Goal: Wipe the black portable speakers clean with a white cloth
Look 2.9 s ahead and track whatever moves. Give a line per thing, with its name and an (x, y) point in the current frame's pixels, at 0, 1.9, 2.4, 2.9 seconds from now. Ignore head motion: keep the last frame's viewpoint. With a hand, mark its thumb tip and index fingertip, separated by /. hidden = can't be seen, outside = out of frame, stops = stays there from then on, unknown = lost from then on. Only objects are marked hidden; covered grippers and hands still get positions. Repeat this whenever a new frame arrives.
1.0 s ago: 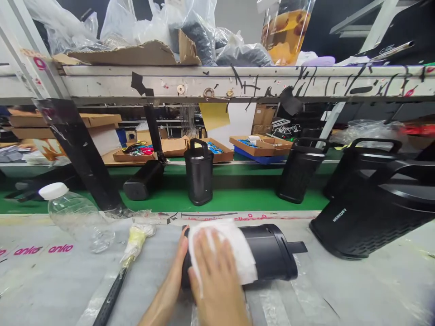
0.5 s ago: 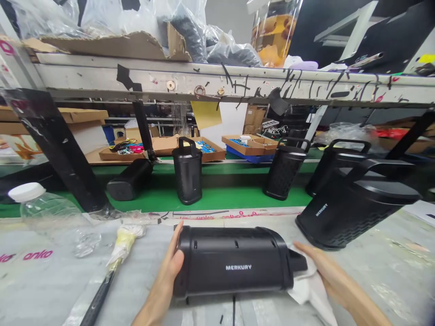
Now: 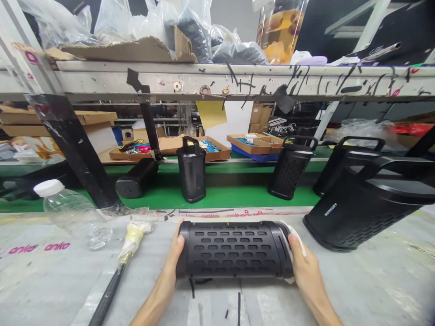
white cloth: (294, 243) hidden hidden (312, 256)
black portable speaker: (235, 251) (236, 252) (239, 253) (239, 266)
left hand: (179, 231)/(181, 222) (176, 236)/(182, 221) (169, 242)/(177, 221) (173, 231)/(187, 225)

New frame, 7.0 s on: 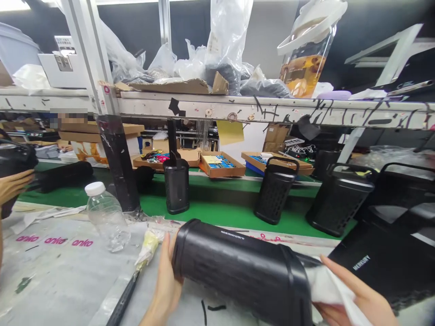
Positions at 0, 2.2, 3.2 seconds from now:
white cloth: hidden outside (399, 247)
black portable speaker: (241, 272) (206, 190) (206, 190)
black portable speaker: (387, 263) (387, 263) (261, 251)

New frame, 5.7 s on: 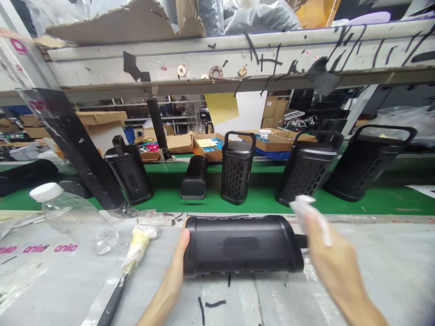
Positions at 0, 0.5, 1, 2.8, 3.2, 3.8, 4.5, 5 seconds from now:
white cloth: (309, 216) (206, 265) hidden (290, 219) (299, 221) (308, 222) (224, 247) (331, 246)
black portable speaker: (241, 244) (251, 246) (241, 248) hidden (244, 250) (249, 250) (246, 250) (244, 250)
left hand: (184, 229)/(196, 227) (194, 259)/(201, 246) (183, 229)/(188, 220) unknown
right hand: (296, 220)/(288, 211) (187, 306)/(175, 282) unknown

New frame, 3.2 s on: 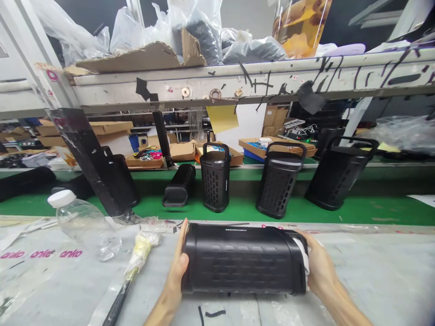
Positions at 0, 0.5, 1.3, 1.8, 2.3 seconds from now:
white cloth: (296, 229) (305, 231) (223, 254) (329, 256) hidden
black portable speaker: (243, 259) (247, 258) (245, 260) (244, 261) (238, 266)
left hand: (184, 244)/(186, 225) (189, 238)/(196, 229) unknown

